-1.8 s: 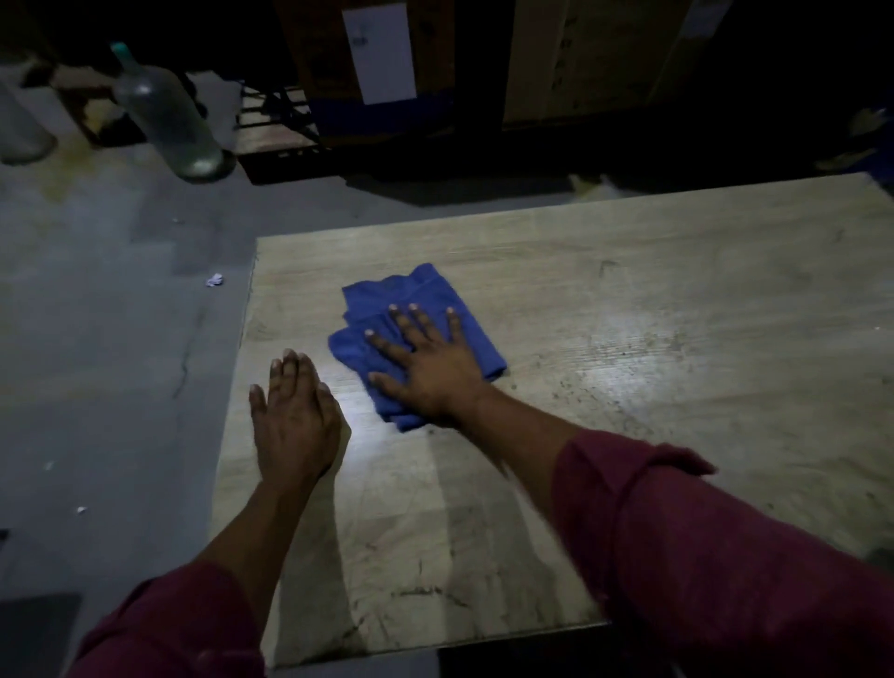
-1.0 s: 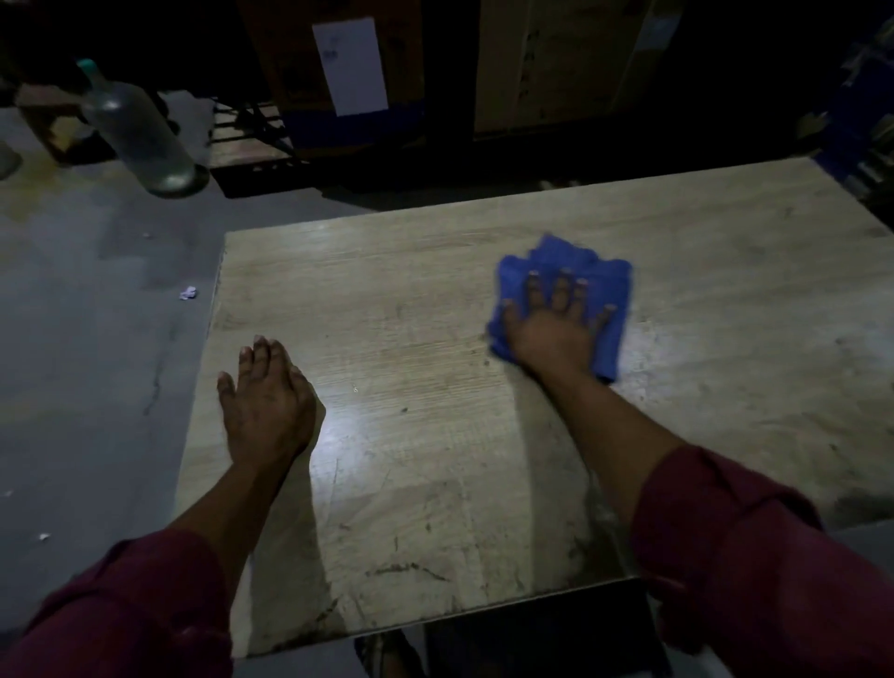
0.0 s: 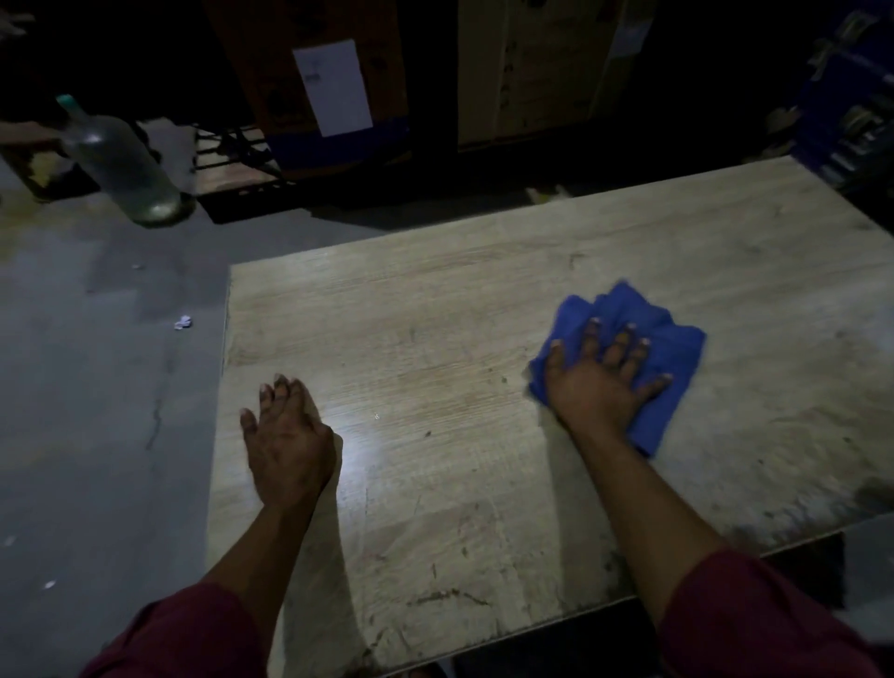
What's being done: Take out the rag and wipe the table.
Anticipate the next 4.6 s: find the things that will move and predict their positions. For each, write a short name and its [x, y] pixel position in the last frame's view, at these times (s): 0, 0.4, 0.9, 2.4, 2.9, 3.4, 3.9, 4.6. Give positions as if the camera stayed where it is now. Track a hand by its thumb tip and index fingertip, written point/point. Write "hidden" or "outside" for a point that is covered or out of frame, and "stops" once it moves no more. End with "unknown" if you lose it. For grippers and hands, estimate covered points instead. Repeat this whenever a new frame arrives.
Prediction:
blue cloth rag: [617, 362] [420, 437] [710, 414] [356, 633] [349, 479] [346, 518] [330, 363] [316, 280]
left hand: [305, 423]/[289, 389] [309, 424]/[289, 386] [310, 423]/[291, 391] [264, 462]/[263, 419] [246, 465]/[242, 425] [244, 463]/[239, 423] [244, 462]/[238, 421] [236, 352]/[219, 346]
right hand: [557, 348]/[594, 329] [392, 485]/[376, 433] [645, 391]/[686, 370] outside/[303, 629] [290, 503]/[309, 440] [290, 543]/[309, 477] [282, 382]/[301, 337] [269, 285]/[285, 257]

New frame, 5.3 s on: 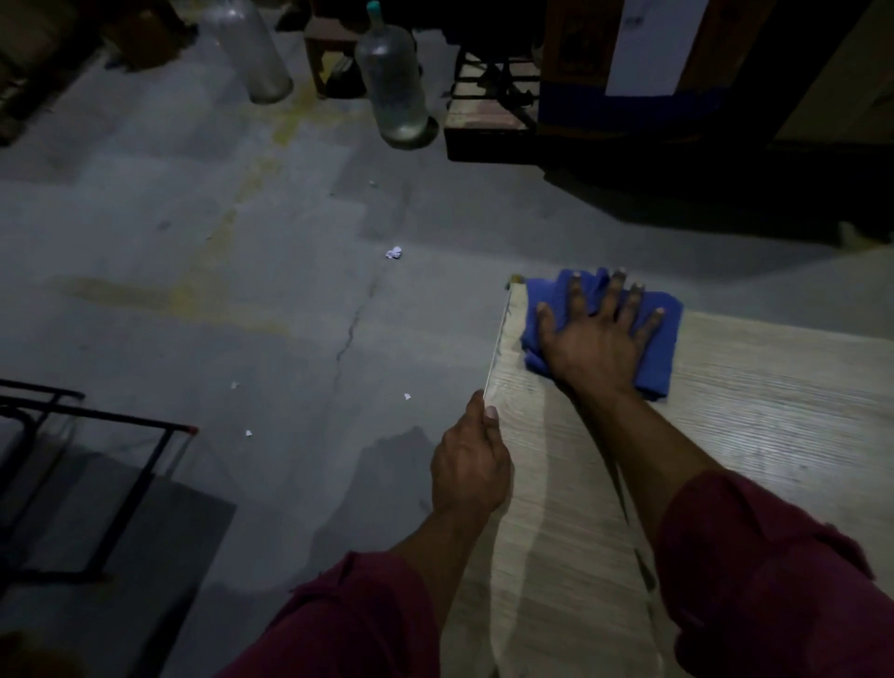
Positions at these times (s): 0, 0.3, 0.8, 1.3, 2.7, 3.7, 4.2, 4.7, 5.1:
blue cloth rag: [602, 333] [539, 354] [544, 374] [580, 376] [513, 547] outside outside outside outside
left hand: [488, 405]/[488, 388] [480, 415]/[485, 423] [480, 423]/[485, 419] [479, 452]/[473, 415] [376, 565]/[426, 605] outside outside outside [189, 669]/[238, 669]
right hand: [548, 307]/[583, 279] [487, 372]/[490, 327] [497, 403]/[499, 351] [529, 374]/[559, 336] [459, 549]/[493, 500] outside outside outside outside

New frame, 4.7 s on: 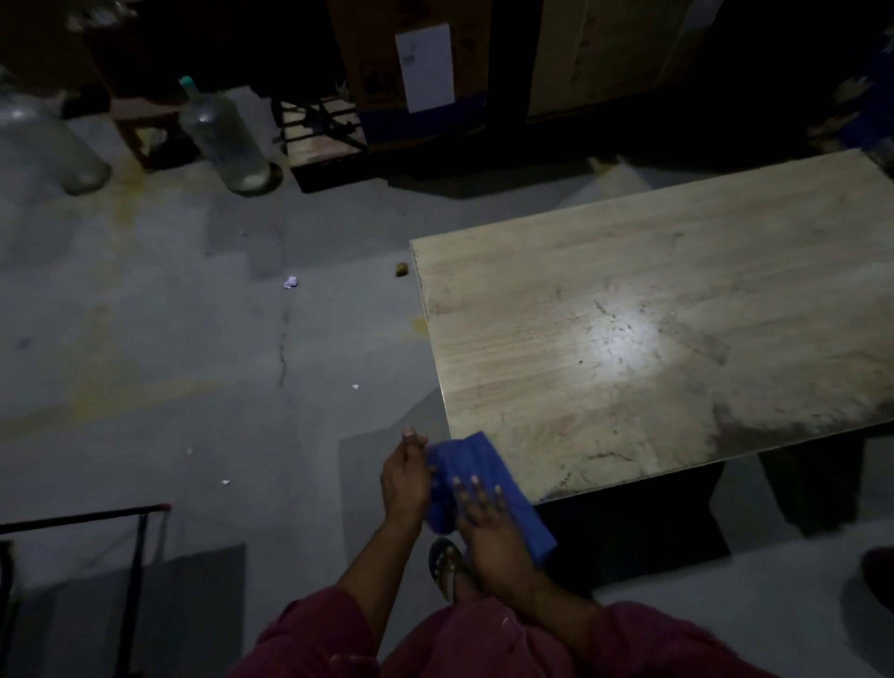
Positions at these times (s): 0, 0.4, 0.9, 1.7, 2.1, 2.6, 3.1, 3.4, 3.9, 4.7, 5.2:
blue cloth rag: [483, 495] [444, 503] [447, 451] [488, 425] [528, 446] [765, 485] outside outside outside outside outside
left hand: [404, 424]/[432, 442] [344, 450]/[364, 456] [433, 457]/[434, 442] [444, 438]/[435, 385] [477, 436]/[467, 414] [724, 459]/[702, 434] outside/[880, 404] outside outside outside outside
right hand: [472, 589]/[457, 526] [458, 484]/[435, 471] [467, 405]/[441, 417] [501, 444]/[499, 379] [561, 459]/[569, 415] [836, 481]/[801, 441] outside outside outside outside outside

